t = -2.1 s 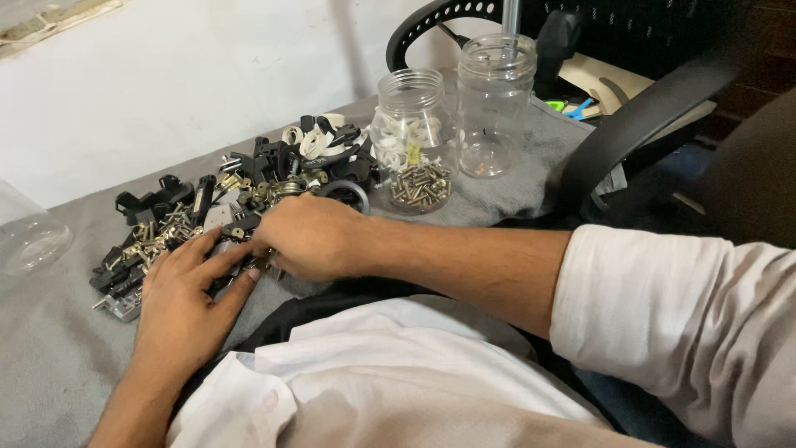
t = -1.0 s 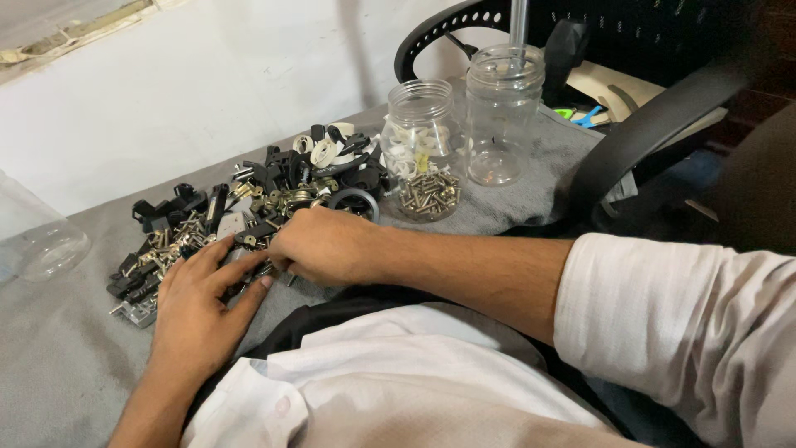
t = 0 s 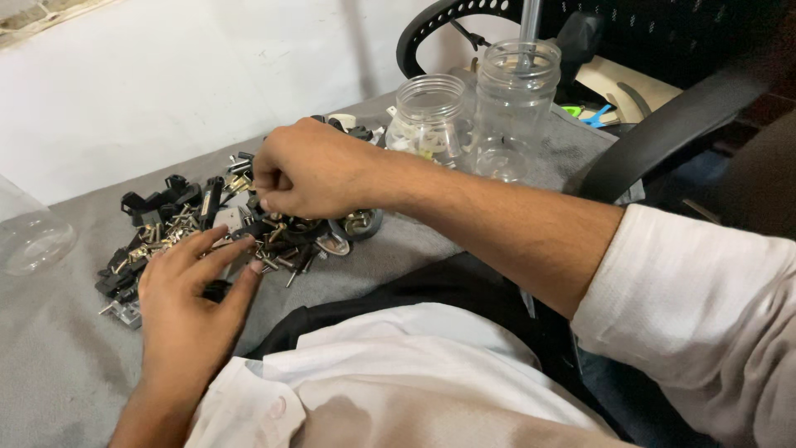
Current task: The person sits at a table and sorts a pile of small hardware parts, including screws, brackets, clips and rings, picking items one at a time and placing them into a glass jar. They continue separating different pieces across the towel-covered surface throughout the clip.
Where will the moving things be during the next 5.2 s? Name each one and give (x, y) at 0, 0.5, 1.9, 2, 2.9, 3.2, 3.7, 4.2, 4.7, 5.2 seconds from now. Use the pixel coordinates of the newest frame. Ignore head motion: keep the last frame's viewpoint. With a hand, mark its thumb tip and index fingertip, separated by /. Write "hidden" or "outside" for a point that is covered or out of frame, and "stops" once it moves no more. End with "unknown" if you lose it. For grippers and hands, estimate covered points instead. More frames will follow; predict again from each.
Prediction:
small metal screw: (260, 204) (241, 231) (429, 70) (429, 68) hidden hidden hidden hidden hidden hidden
left hand: (258, 269)/(247, 241) (256, 245)/(246, 229) (257, 281)/(251, 255) (257, 283)/(250, 256) (268, 278)/(255, 256) (268, 280)/(255, 256) (268, 286)/(249, 273) (259, 303)/(239, 279) (252, 306)/(229, 281) (245, 306)/(230, 276)
right hand: (268, 201)/(274, 196) (250, 231)/(258, 230) (443, 99)/(438, 90) (434, 97)/(434, 87) (320, 256)/(316, 260) (319, 257)/(324, 258) (307, 265)/(313, 262) (293, 285)/(300, 278) (265, 280)/(278, 276) (282, 278)/(288, 265)

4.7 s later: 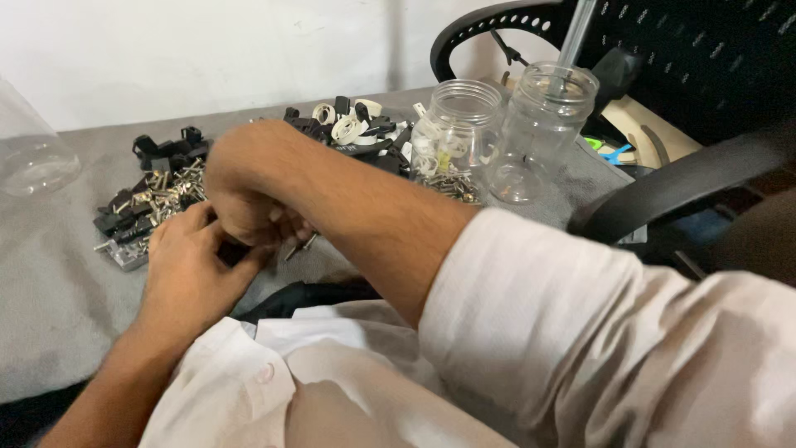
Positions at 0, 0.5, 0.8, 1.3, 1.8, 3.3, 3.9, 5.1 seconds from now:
small metal screw: hidden hidden hidden (289, 207) hidden (317, 195) (337, 176) hidden
left hand: (265, 255)/(251, 226) (260, 253)/(254, 221) (263, 243)/(256, 214) (268, 241)/(263, 218) (266, 242)/(259, 218) (267, 242)/(263, 219) (268, 241)/(263, 220) (261, 233)/(255, 213)
right hand: (287, 233)/(299, 233) (302, 237)/(310, 228) (294, 214)/(303, 213) (310, 203)/(305, 199) (298, 212)/(291, 199) (329, 187)/(322, 180) (349, 172)/(344, 167) (383, 118)/(381, 111)

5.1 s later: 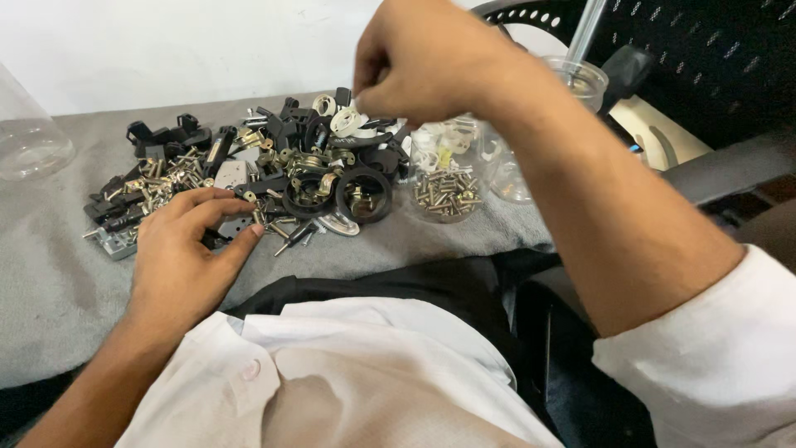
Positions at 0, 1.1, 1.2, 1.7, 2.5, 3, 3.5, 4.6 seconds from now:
small metal screw: hidden (262, 202) (261, 198) (284, 188) (313, 178) hidden hidden hidden
long brass-coloured screw: hidden hidden hidden hidden hidden hidden (261, 209) (240, 205)
left hand: (257, 230)/(248, 210) (247, 213)/(245, 186) (251, 213)/(246, 189) (253, 221)/(250, 205) (266, 234)/(270, 209) (275, 239)/(277, 224) (254, 217)/(249, 202) (227, 211)/(239, 197)
right hand: (376, 99)/(373, 92) (277, 214)/(269, 193) (276, 210)/(268, 188) (290, 196)/(291, 181) (315, 189)/(315, 177) (301, 194)/(297, 178) (312, 184)/(289, 173) (456, 56)/(446, 48)

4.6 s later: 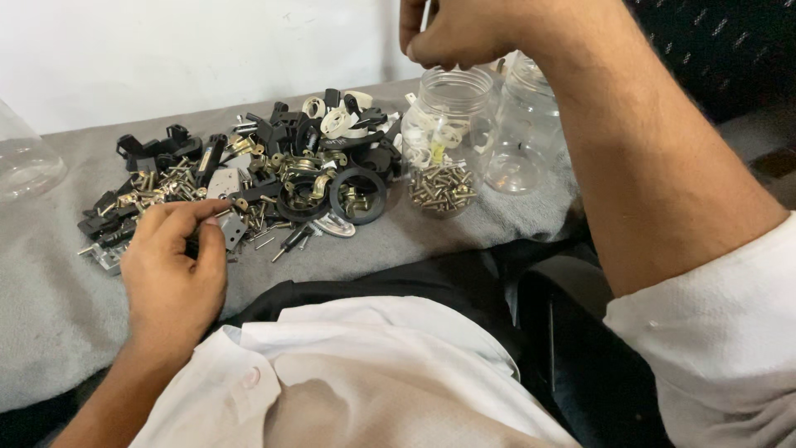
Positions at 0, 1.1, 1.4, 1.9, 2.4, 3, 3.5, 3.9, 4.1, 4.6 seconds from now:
long brass-coloured screw: (223, 214) (250, 216) (249, 212) (256, 202) (253, 196) hidden hidden hidden hidden hidden
left hand: (210, 221)/(222, 205) (237, 221)/(235, 208) (249, 222)/(233, 205) (248, 220)/(237, 209) (251, 225)/(241, 213) (269, 248)/(262, 241) (246, 236)/(238, 231) (219, 223)/(214, 221) (239, 230)/(231, 207) (251, 237)/(243, 206)
right hand: (432, 49)/(422, 42) (266, 232)/(262, 212) (266, 217)/(265, 206) (263, 202)/(260, 186) (270, 197)/(271, 187) (292, 86)/(286, 81) (467, 40)/(460, 57) (326, 127)/(316, 127) (306, 205)/(295, 205) (295, 230)/(292, 226)

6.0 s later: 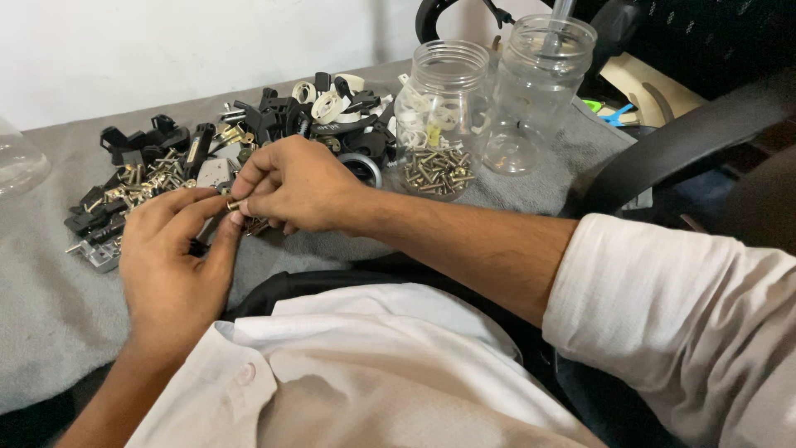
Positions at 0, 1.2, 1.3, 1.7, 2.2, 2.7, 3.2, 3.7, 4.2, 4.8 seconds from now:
left hand: (235, 217)/(222, 209) (226, 214)/(221, 220) (227, 214)/(223, 222) (239, 220)/(223, 211) (243, 227)/(233, 212) (259, 244)/(248, 231) (248, 238)/(242, 231) (241, 236)/(242, 218) (248, 237)/(245, 211) (256, 235)/(246, 214)
right hand: (244, 209)/(243, 201) (241, 213)/(239, 206) (237, 211)/(239, 204) (238, 205)/(244, 206) (243, 187)/(246, 182) (371, 25)/(385, 31) (377, 55)/(380, 48) (296, 216)/(282, 219) (294, 233)/(295, 220) (282, 229)/(288, 219)

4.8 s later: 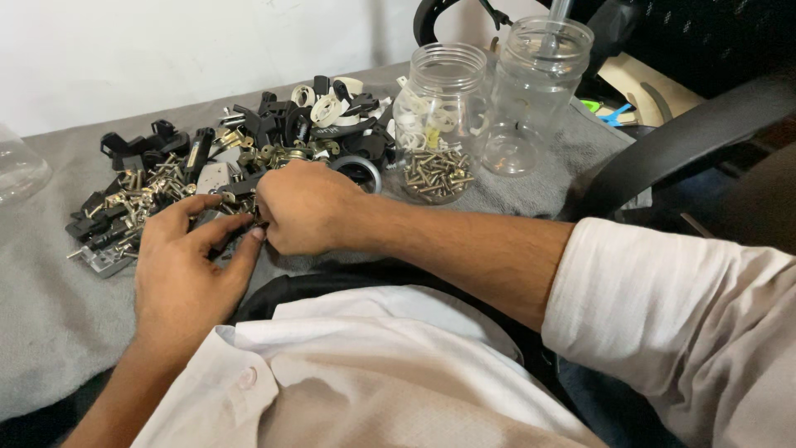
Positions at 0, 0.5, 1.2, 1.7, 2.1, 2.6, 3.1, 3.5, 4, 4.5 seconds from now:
left hand: (255, 237)/(245, 216) (256, 245)/(249, 223) (256, 244)/(253, 224) (256, 243)/(253, 224) (258, 245)/(255, 227) (259, 245)/(257, 227) (259, 245)/(256, 225) (260, 248)/(257, 227) (246, 234)/(238, 214) (226, 219)/(221, 216)
right hand: (281, 231)/(286, 221) (279, 227)/(273, 215) (276, 228)/(273, 220) (280, 229)/(281, 221) (275, 232)/(280, 212) (279, 231)/(281, 219) (287, 235)/(282, 218) (283, 234)/(279, 212) (255, 218)/(262, 207) (237, 211)/(226, 195)

